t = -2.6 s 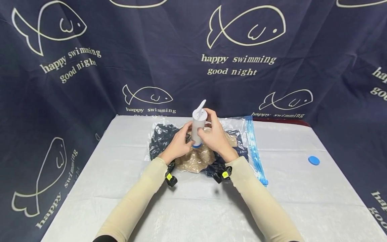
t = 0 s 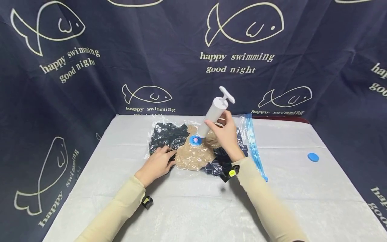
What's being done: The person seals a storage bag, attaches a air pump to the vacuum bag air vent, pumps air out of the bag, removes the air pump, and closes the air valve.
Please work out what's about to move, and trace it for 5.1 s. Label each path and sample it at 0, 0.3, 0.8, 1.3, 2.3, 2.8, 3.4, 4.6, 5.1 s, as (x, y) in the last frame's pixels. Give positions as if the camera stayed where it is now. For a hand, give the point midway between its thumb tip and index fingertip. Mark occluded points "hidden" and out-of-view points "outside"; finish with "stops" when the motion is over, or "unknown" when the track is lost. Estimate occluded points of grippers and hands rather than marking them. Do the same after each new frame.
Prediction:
white hand air pump: (212, 115) (243, 110) (288, 114) (286, 125) (280, 132) stops
round blue valve cap: (313, 157) (313, 157) hidden hidden hidden (310, 156) (290, 126) (193, 140) (193, 141)
right hand: (216, 116) (245, 111) (291, 113) (292, 123) (305, 137) (318, 159) (292, 125) (195, 142) (195, 142)

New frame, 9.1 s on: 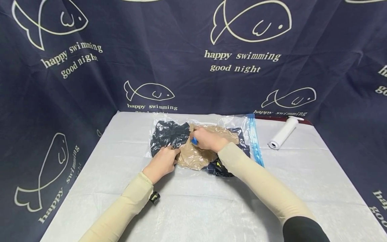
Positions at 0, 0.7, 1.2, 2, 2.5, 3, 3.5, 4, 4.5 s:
round blue valve cap: (195, 141) (196, 142) (194, 139) (194, 140) (199, 138) (199, 138) (208, 129) stops
clear vacuum bag of clothes: (204, 145) (204, 145) (204, 145) (204, 145) (204, 145) (206, 143) (215, 135) stops
left hand: (180, 159) (181, 160) (180, 160) (180, 159) (173, 159) (177, 159) (188, 150) (191, 148) (192, 146)
right hand: (197, 142) (199, 143) (198, 139) (200, 140) (209, 150) (224, 161) (234, 151) (236, 150) (237, 149)

